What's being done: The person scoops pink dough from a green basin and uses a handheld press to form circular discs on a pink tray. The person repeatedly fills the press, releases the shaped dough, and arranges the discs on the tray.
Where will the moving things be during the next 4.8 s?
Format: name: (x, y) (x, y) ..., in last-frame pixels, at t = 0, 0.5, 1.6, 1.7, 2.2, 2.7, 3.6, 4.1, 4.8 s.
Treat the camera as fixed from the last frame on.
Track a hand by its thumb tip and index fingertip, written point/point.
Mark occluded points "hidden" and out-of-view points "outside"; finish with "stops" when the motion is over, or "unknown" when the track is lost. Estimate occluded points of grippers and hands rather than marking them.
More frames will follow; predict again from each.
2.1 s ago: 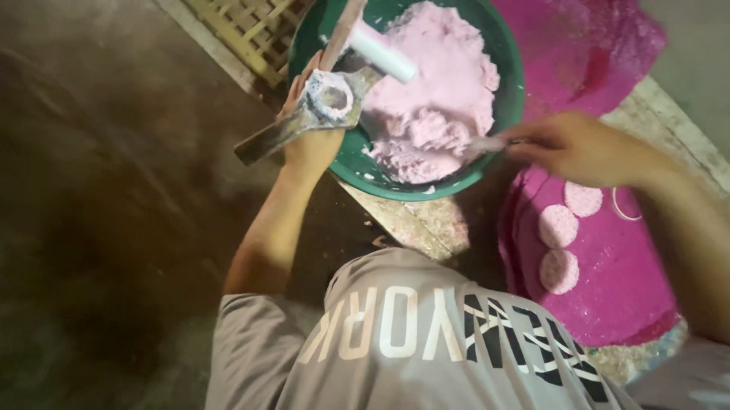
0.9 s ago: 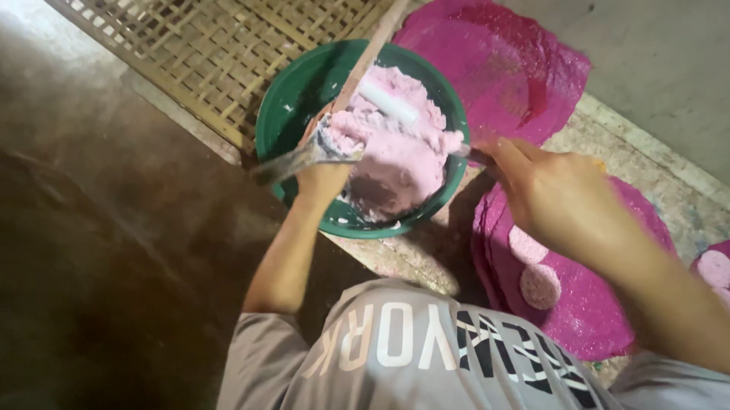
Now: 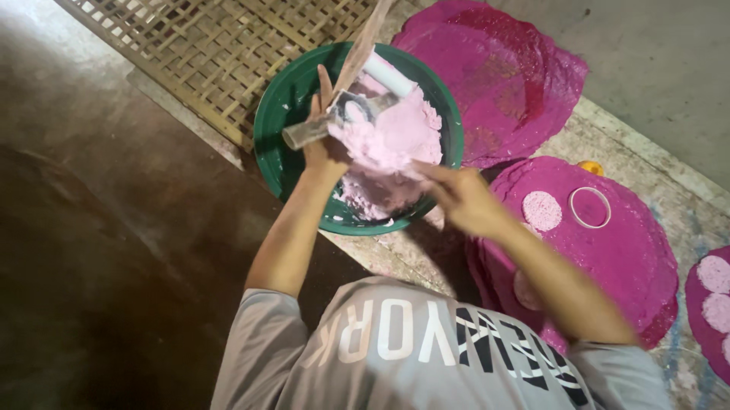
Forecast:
wooden dough press: (351, 108) (373, 168) (339, 112) (339, 119) (284, 90) (473, 206) (643, 297) (689, 324) (664, 319)
wooden spatula: (394, 169) (453, 177) (379, 168) (410, 158) (380, 177) (391, 206) stops
white ring mold: (590, 207) (590, 207) (590, 207) (590, 207) (590, 207) (591, 204) (592, 198) (559, 209) (529, 235)
round pink mesh tray: (576, 253) (576, 253) (576, 253) (576, 253) (576, 253) (576, 253) (576, 253) (569, 262) (566, 264)
left hand: (369, 126)/(337, 76) (385, 181)/(390, 154) (357, 125)/(350, 95) (354, 123)/(348, 96) (313, 104)/(304, 87) (453, 237)/(464, 196) (569, 208)/(582, 184) (504, 208)/(493, 195) (515, 253)/(519, 251)
right hand: (434, 184)/(422, 166) (421, 187)/(417, 172) (418, 191)/(406, 163) (429, 178)/(417, 152) (405, 194)/(392, 171) (584, 198)/(553, 132) (625, 361)/(617, 315) (646, 368)/(640, 322) (624, 364)/(625, 318)

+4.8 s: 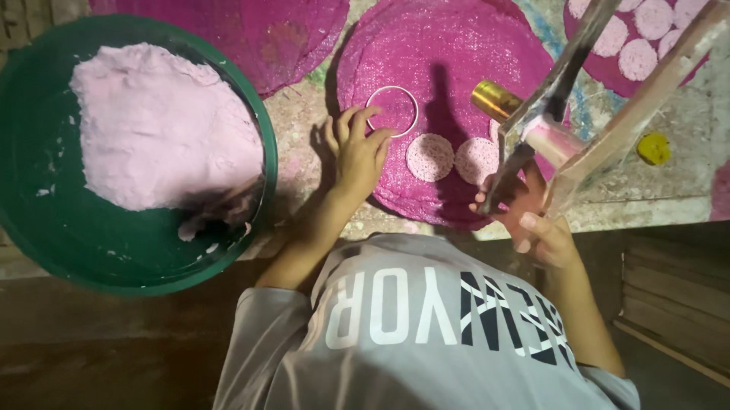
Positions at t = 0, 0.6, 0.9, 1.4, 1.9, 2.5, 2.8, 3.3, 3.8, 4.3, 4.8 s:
wooden dough press: (547, 139) (431, 176) (446, 106) (389, 99) (401, 82) (407, 75) (411, 73) (434, 77) (539, 101) (585, 128) (579, 134)
left hand: (391, 141)/(393, 136) (347, 100)/(386, 51) (333, 64)/(330, 33) (271, 48)/(285, 48) (282, 11)/(304, 20) outside/(322, 16) (298, 0)/(322, 13) (365, 106)/(366, 79) (417, 135)/(400, 95) (407, 109)/(411, 112) (387, 131)/(386, 88)
right hand: (522, 219)/(515, 154) (500, 183)/(452, 206) (514, 116)/(506, 151) (433, 109)/(456, 152) (442, 98)/(463, 132) (449, 88)/(467, 133) (451, 91)/(467, 131) (480, 102)/(459, 118) (566, 158)/(524, 123) (599, 192)/(556, 153) (593, 197)/(550, 157)

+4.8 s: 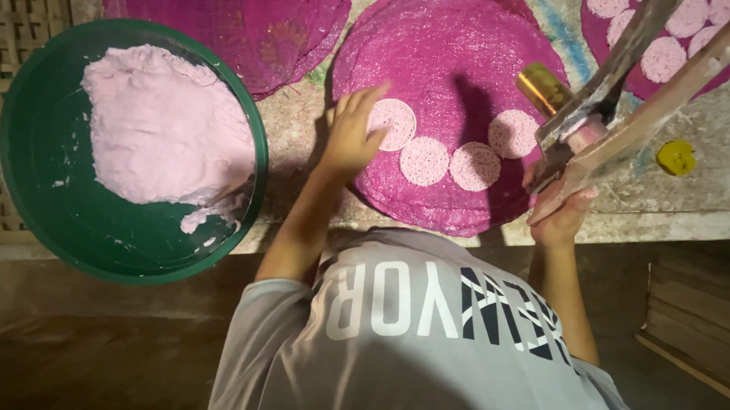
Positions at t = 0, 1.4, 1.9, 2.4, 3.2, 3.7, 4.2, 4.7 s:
wooden dough press: (584, 134) (516, 88) (403, 38) (413, 31) (413, 29) (433, 23) outside (607, 69)
white ring mold: (390, 124) (406, 70) (400, 78) (400, 78) (400, 78) (400, 78) (400, 78) (408, 72)
left hand: (389, 132)/(388, 90) (403, 41)/(403, 5) outside/(313, 1) outside/(331, 2) outside outside (381, 100)/(387, 59) (413, 97)/(387, 36)
right hand: (597, 200)/(555, 158) (537, 137)/(501, 134) (443, 40)/(468, 91) (448, 34)/(470, 64) (452, 28)/(471, 73) (470, 24)/(483, 67) (542, 19)/(511, 60) (613, 118)/(563, 115)

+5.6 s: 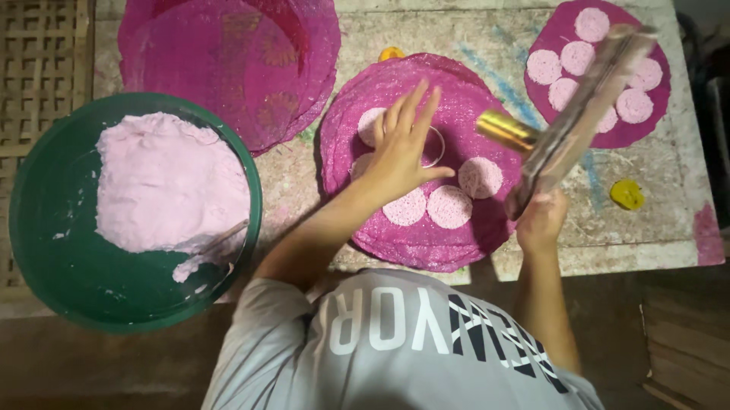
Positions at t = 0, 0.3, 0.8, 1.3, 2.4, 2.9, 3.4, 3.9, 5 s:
wooden dough press: (559, 142) (382, 179) (186, 293) (201, 281) (185, 284) (156, 323) (158, 337) (209, 283) (235, 308)
white ring mold: (423, 146) (420, 144) (441, 119) (452, 107) (452, 106) (223, 66) (398, 125) (421, 153) (366, 179)
left hand: (453, 173)/(438, 81) (390, 172)/(330, 79) (230, 270)/(147, 246) (242, 261)/(180, 234) (231, 267)/(186, 242) (177, 295)/(130, 289) (178, 296)/(138, 295) (230, 260)/(202, 253) (266, 329)/(274, 292)
right hand: (549, 199)/(520, 175) (470, 140)/(450, 137) (455, 114)/(457, 107) (400, 136)/(399, 130) (457, 79)/(463, 75) (241, 108)/(239, 106) (412, 147)/(409, 142) (416, 144)/(425, 129) (267, 322)/(253, 270)

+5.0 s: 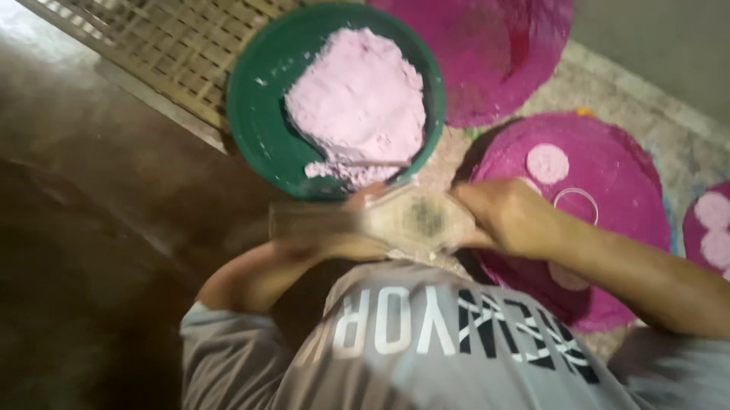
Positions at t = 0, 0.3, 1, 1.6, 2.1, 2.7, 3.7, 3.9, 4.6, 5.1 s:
wooden dough press: (411, 222) (397, 316) (391, 184) (371, 184) (377, 194) (240, 143) (200, 92) (211, 98) (236, 134) (237, 134)
green basin: (336, 101) (336, 101) (336, 101) (336, 101) (336, 101) (336, 101) (338, 114) (353, 110) (347, 97) (347, 97)
pink dough mass: (358, 100) (358, 100) (358, 100) (358, 100) (358, 100) (358, 100) (358, 100) (358, 100) (358, 133) (374, 139)
left hand: (417, 256)/(440, 233) (390, 291)/(420, 265) (382, 223)/(392, 218) (380, 215)/(386, 197) (395, 217)/(397, 200) (272, 147)/(268, 135) (240, 104)/(237, 98) (256, 110)/(247, 98) (266, 130)/(256, 121) (267, 127)/(256, 119)
right hand: (446, 249)/(453, 204) (458, 306)/(458, 268) (489, 138)/(482, 107) (512, 188)/(508, 176) (482, 207)/(498, 188) (355, 148)/(341, 124) (389, 197)/(376, 187) (356, 198)/(342, 193) (335, 73)/(324, 70) (316, 87)/(316, 84)

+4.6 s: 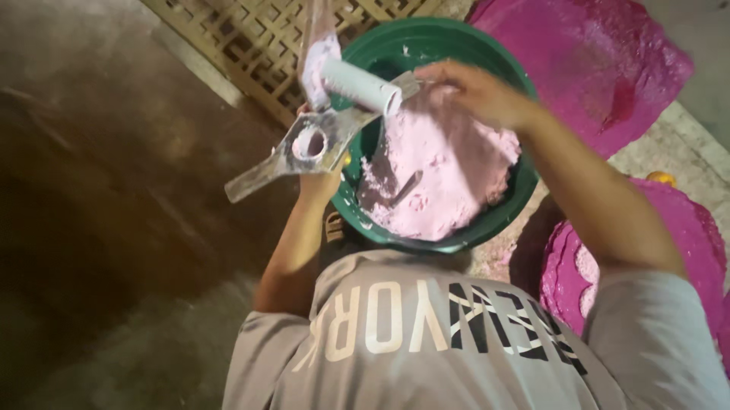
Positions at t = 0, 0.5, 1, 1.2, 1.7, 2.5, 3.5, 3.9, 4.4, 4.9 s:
wooden dough press: (313, 137) (315, 139) (321, 134) (325, 129) (333, 137) (329, 144) (327, 117) (332, 112) (369, 121) (426, 160)
wooden spatula: (401, 191) (401, 191) (401, 191) (401, 191) (401, 191) hidden (457, 153) (427, 176) (476, 184) (538, 184)
pink dough mass: (439, 165) (437, 162) (443, 145) (446, 148) (464, 157) (453, 165) (445, 150) stops
left hand: (344, 139)/(336, 127) (348, 139)/(339, 127) (352, 133)/(343, 117) (358, 132)/(348, 114) (364, 144)/(358, 127) (361, 148)/(356, 131) (362, 119)/(337, 88) (364, 115)/(349, 93) (396, 122)/(386, 93) (439, 160)/(445, 132)
right hand: (436, 99)/(421, 89) (392, 93)/(390, 87) (432, 203)/(409, 167) (417, 172)/(407, 140) (384, 180)/(376, 138) (404, 136)/(400, 119) (487, 164)/(454, 158) (443, 202)/(422, 192) (533, 216)/(511, 198) (477, 187)/(474, 165)

